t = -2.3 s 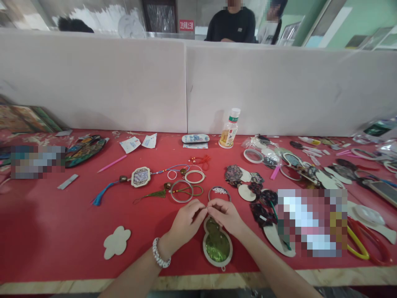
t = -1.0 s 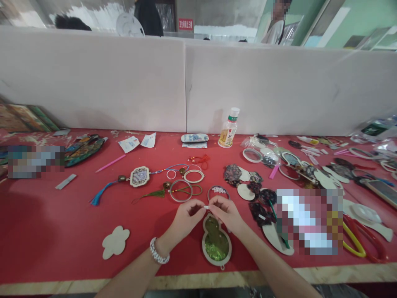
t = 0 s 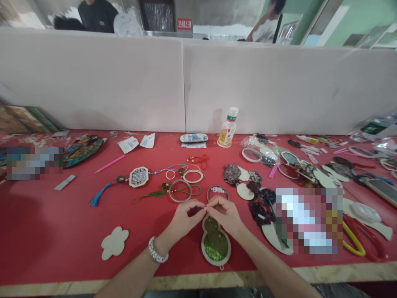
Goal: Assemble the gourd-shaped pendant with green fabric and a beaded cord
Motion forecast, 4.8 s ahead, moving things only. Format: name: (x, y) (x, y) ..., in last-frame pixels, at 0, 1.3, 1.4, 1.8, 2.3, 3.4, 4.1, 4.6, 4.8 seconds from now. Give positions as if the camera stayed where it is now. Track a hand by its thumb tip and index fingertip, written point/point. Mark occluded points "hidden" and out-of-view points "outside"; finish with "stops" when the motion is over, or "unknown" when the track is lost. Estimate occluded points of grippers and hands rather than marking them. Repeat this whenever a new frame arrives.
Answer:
right hand: (208, 206)/(209, 208) (208, 210)/(202, 209) (207, 209)/(202, 209) (208, 208)/(203, 209) (207, 210)/(203, 208) (211, 211)/(209, 213) (210, 210)/(209, 214) (210, 212)/(209, 218) (207, 211)/(206, 217)

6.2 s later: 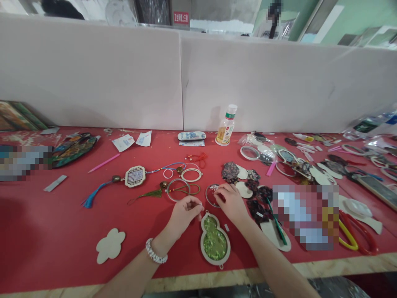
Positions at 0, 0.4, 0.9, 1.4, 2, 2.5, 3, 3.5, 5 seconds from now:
small white piece of tape: (202, 208) (203, 208) (202, 206) (203, 205) (204, 207) (204, 206) (205, 211) (205, 216) (203, 205)
left hand: (203, 206)/(200, 205) (204, 207)/(202, 206) (205, 207)/(203, 208) (205, 207)/(205, 208) (206, 208)/(207, 211) (206, 208)/(206, 211) (207, 210)/(206, 214) (205, 214)/(206, 217) (198, 206)/(202, 199)
right hand: (217, 194)/(215, 195) (213, 199)/(210, 199) (208, 207)/(203, 208) (207, 206)/(204, 206) (208, 207)/(206, 209) (207, 207)/(207, 208) (217, 216)/(217, 221) (211, 242)/(211, 248) (208, 204)/(209, 205)

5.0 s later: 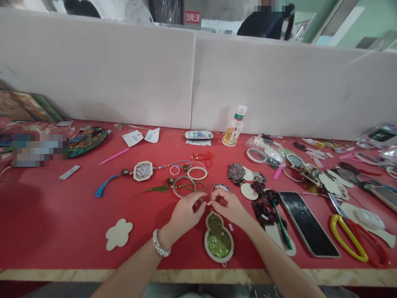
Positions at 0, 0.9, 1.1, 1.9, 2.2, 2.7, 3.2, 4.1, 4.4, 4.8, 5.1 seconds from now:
thin roll of double-sided tape: (184, 187) (187, 187) (191, 185) (202, 193) (204, 194) (202, 193) (197, 188) (193, 192) stops
small white piece of tape: hidden hidden hidden hidden hidden hidden (214, 194) (214, 203) stops
left hand: (204, 203)/(208, 197) (190, 200)/(194, 198) (197, 193)/(199, 191) (204, 204)/(211, 196) (207, 204)/(211, 201) (206, 202)/(208, 207) (199, 193)/(201, 196) (208, 202)/(210, 204) (208, 202)/(209, 209) stops
right hand: (214, 202)/(215, 203) (239, 212)/(237, 221) (241, 208)/(242, 220) (217, 201)/(212, 194) (216, 202)/(210, 198) (214, 203)/(210, 204) (221, 204)/(219, 205) (214, 206)/(216, 200) (212, 208)/(215, 194) (212, 207)/(212, 204) (213, 209)/(211, 205)

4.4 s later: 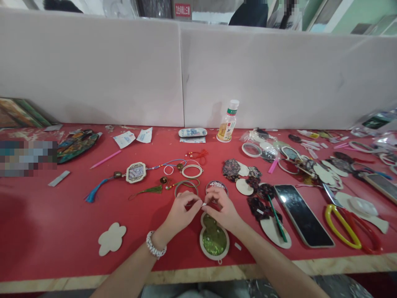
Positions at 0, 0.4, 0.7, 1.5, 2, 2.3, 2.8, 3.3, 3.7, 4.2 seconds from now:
right hand: (205, 207)/(208, 193) (205, 206)/(205, 203) (206, 207)/(204, 204) (207, 205)/(207, 208) (207, 206)/(207, 209) (208, 207)/(207, 211) (209, 208)/(209, 211) (209, 206)/(209, 209) (209, 204)/(208, 206) (208, 204)/(205, 205)

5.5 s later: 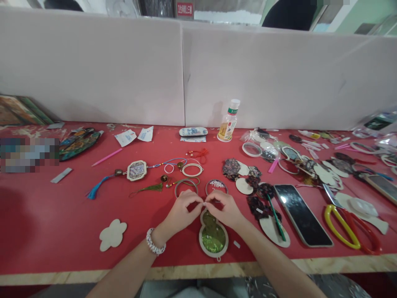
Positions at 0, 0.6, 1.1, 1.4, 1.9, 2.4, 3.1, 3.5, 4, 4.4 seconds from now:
left hand: (202, 204)/(205, 207) (204, 205)/(206, 205) (205, 205)/(205, 208) (203, 203)/(204, 205) (203, 201)/(203, 202) (203, 201)/(202, 202) (198, 198)/(202, 204) (205, 204)/(202, 200) stops

